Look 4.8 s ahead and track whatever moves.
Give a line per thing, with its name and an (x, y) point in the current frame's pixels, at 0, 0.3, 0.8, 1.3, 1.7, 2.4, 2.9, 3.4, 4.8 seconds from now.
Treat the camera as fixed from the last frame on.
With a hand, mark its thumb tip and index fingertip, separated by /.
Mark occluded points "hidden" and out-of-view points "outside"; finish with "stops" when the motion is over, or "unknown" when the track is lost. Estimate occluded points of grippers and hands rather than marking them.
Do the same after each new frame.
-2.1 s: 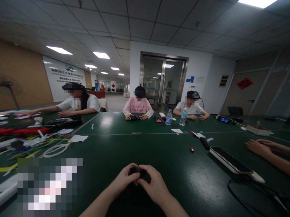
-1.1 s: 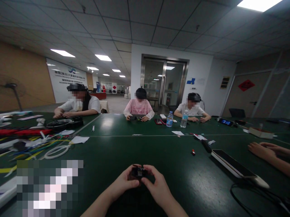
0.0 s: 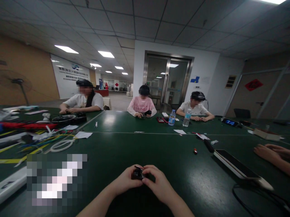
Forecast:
small black action camera: (137, 174) (139, 176) (137, 176) (138, 174) (138, 172) (139, 170) stops
tiny dark memory card: hidden hidden hidden hidden hidden hidden hidden (155, 162) (149, 166)
left hand: (143, 184)/(145, 172) (143, 187)/(145, 173) (143, 188)/(145, 171) (141, 186)/(144, 170) (142, 181)/(144, 169) (141, 179)/(145, 167) (141, 176)/(143, 165) (140, 174)/(143, 163) (140, 177)/(143, 164)
right hand: (144, 181)/(142, 176) (145, 185)/(142, 179) (142, 184)/(139, 178) (144, 182)/(141, 176) (143, 179)/(141, 175) (144, 178)/(142, 173) (147, 174)/(145, 169) (156, 164)/(155, 158) (149, 170)/(148, 164)

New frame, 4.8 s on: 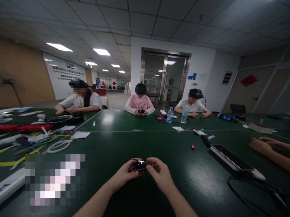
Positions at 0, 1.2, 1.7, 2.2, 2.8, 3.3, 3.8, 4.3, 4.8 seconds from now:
left hand: (139, 173)/(142, 161) (140, 172)/(142, 163) (140, 171)/(142, 162) (139, 171)/(142, 163) (139, 170)/(141, 162) (138, 168)/(141, 160) stops
right hand: (148, 166)/(146, 160) (142, 172)/(139, 166) (142, 173)/(139, 166) (142, 173)/(139, 166) (143, 172)/(140, 166) (143, 171)/(142, 163) (144, 171)/(143, 161) (144, 171)/(141, 166) (144, 171)/(141, 168)

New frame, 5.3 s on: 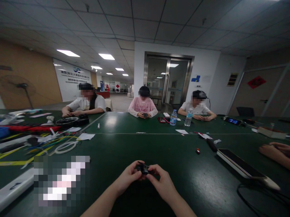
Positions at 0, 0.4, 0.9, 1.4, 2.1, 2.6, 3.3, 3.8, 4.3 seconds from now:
left hand: (143, 173)/(144, 163) (143, 174)/(145, 163) (143, 175)/(145, 164) (143, 175)/(145, 165) (143, 175)/(144, 165) (143, 174)/(144, 164) (144, 179)/(146, 167) stops
right hand: (149, 175)/(147, 172) (148, 175)/(147, 174) (148, 175)/(146, 172) (147, 175)/(146, 173) (148, 176)/(146, 169) (162, 161)/(160, 170) (148, 176)/(146, 171) stops

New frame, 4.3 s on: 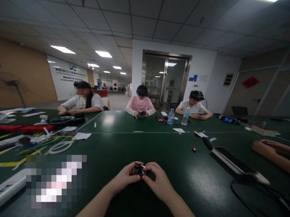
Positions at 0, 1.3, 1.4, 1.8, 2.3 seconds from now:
right hand: (144, 176)/(143, 172) (156, 161)/(154, 159) (155, 161)/(154, 159) (145, 172)/(144, 166) (143, 176)/(141, 170)

